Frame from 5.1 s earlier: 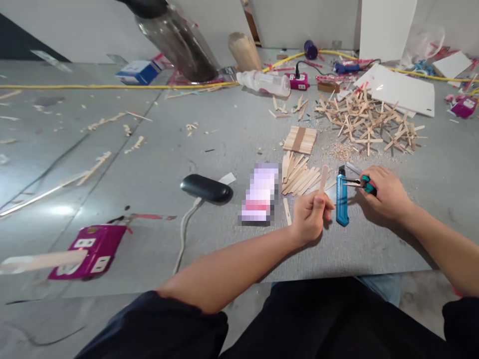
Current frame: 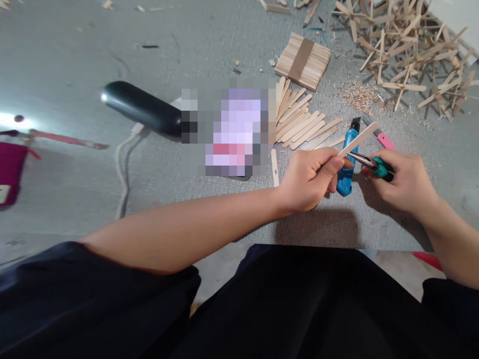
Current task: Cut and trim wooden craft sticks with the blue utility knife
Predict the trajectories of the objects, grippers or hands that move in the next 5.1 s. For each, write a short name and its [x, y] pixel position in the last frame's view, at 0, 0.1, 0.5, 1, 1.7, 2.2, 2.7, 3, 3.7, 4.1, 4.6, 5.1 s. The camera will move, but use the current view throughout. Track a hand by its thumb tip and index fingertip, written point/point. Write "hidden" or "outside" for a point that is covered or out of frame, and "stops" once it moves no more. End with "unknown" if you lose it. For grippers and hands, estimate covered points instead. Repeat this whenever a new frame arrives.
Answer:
right hand: [368, 173]/[373, 176] [368, 174]/[371, 176] [368, 173]/[373, 176] [367, 172]/[373, 176] [375, 173]/[382, 174] [372, 172]/[381, 175] [372, 172]/[379, 173] [364, 173]/[374, 179] [364, 173]/[371, 176] [365, 173]/[373, 177] [368, 172]/[375, 176] [365, 173]/[371, 174]

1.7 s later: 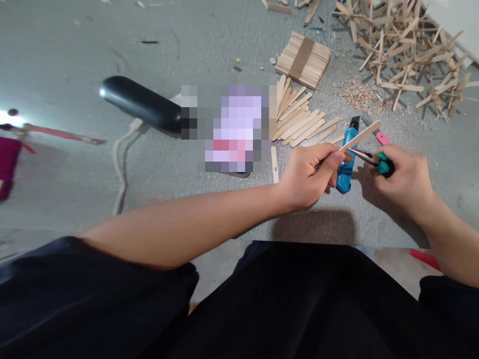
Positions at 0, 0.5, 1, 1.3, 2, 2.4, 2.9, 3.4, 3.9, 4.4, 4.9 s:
left hand: [349, 151]/[348, 168] [349, 149]/[350, 165] [350, 150]/[350, 167] [353, 148]/[351, 169] [351, 147]/[349, 168] [353, 149]/[350, 170] [354, 152]/[352, 172] [354, 149]/[354, 169] [354, 152]/[352, 173] [358, 155]/[350, 175] [359, 150]/[353, 170]
right hand: [373, 172]/[381, 172] [371, 171]/[379, 173] [370, 170]/[377, 172] [363, 171]/[372, 177] [363, 171]/[370, 174] [364, 171]/[371, 175] [367, 170]/[373, 174] [364, 171]/[370, 172] [365, 171]/[372, 174] [374, 177]/[384, 177] [379, 168]/[385, 162]

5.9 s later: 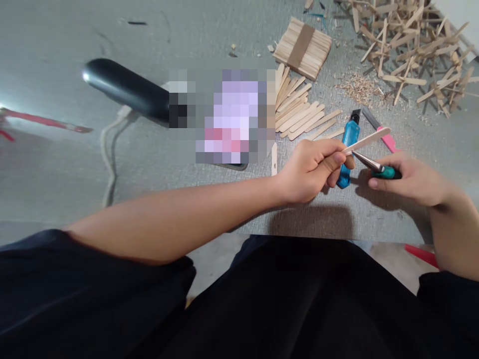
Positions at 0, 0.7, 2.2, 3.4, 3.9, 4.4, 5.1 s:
wooden craft stick: [364, 142] [361, 134] [360, 134] [359, 132] stops
green-handled needle-nose pliers: [382, 171] [385, 154] [381, 155] stops
left hand: [358, 153]/[348, 171] [360, 144]/[347, 169] [358, 148]/[354, 165] [354, 146]/[354, 160] [353, 146]/[347, 165] [355, 144]/[345, 167] [361, 145]/[348, 171]
right hand: [362, 185]/[375, 189] [381, 166]/[385, 163] [367, 161]/[374, 166] [368, 161]/[373, 166] [370, 166]/[375, 168] [370, 168]/[381, 171] [368, 166]/[378, 168]

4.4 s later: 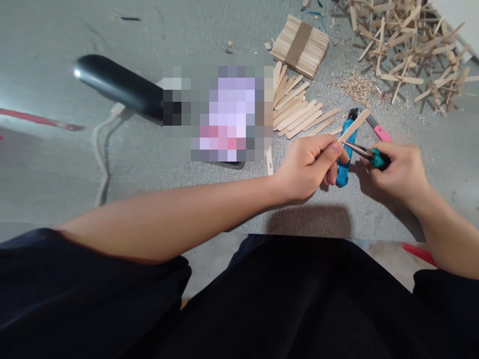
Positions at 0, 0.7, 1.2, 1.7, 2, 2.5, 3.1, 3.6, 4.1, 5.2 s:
wooden craft stick: [352, 129] [354, 129] [362, 145] [358, 134] [360, 135] [355, 127] [357, 132] [350, 124] stops
green-handled needle-nose pliers: [373, 156] [376, 154] [381, 168] [383, 155] [381, 158] [384, 145] [378, 154] [375, 153] [378, 151] [381, 150]
left hand: [352, 142]/[343, 166] [358, 142]/[346, 169] [367, 162]/[350, 180] [361, 147]/[348, 170] [365, 149]/[348, 173] [359, 144]/[346, 168] [360, 148]/[350, 171] [355, 139]/[347, 161] [355, 140]/[342, 166] [354, 140]/[343, 162]
right hand: [368, 166]/[379, 170] [366, 164]/[376, 167] [363, 183]/[377, 187] [380, 166]/[385, 164] [376, 169]/[382, 168] [377, 153]/[382, 149] [369, 162]/[372, 162] [366, 161]/[371, 162] [378, 160]/[375, 149] [383, 157]/[377, 139]

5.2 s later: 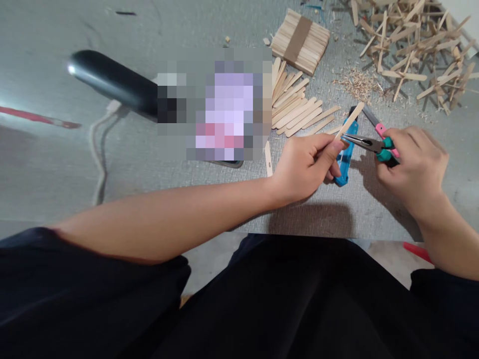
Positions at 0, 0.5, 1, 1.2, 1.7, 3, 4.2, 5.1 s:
wooden craft stick: [348, 123] [348, 124] [353, 127] [353, 126] [356, 132] [364, 148] [362, 146] [356, 132]
green-handled needle-nose pliers: [382, 149] [384, 147] [380, 148] [378, 150] [377, 154] [379, 156] [380, 156] [375, 158]
left hand: [355, 139]/[343, 161] [354, 137]/[341, 161] [354, 139]/[348, 159] [354, 137]/[347, 159] [361, 148]/[349, 169] [367, 162]/[347, 188] [368, 158]/[348, 181] [360, 143]/[346, 163]
right hand: [384, 156]/[379, 138] [386, 155]/[382, 137] [376, 158]/[374, 149] [373, 159]/[372, 154] [372, 164]/[369, 159] [371, 163]/[373, 159] [371, 162]/[376, 160] [363, 167]/[376, 173]

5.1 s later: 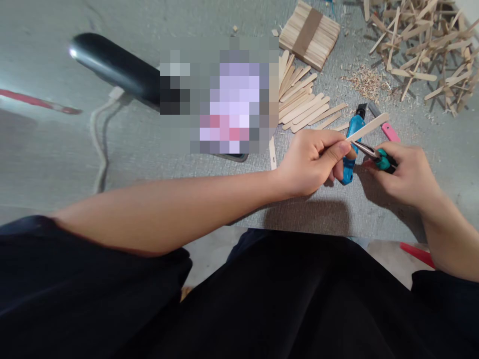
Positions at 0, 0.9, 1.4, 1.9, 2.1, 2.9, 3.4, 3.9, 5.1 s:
wooden craft stick: [364, 131] [352, 113] [359, 124] [361, 127] [361, 127] [359, 126] [363, 125] [374, 137] [366, 118]
green-handled needle-nose pliers: [379, 158] [386, 156] [377, 159] [375, 161] [375, 161] [379, 158] [380, 156] [387, 165] [421, 161]
left hand: [369, 141]/[351, 161] [356, 122]/[347, 149] [355, 135]/[348, 159] [350, 141]/[341, 168] [351, 140]/[341, 168] [362, 141]/[344, 171] [367, 139]/[354, 162] [369, 148]/[354, 171] [363, 136]/[351, 158]
right hand: [367, 166]/[380, 173] [371, 162]/[381, 166] [362, 167]/[379, 173] [361, 169]/[379, 175] [361, 169]/[378, 175] [370, 167]/[385, 171] [369, 163]/[384, 166] [365, 180]/[385, 182] [389, 183]/[400, 185]

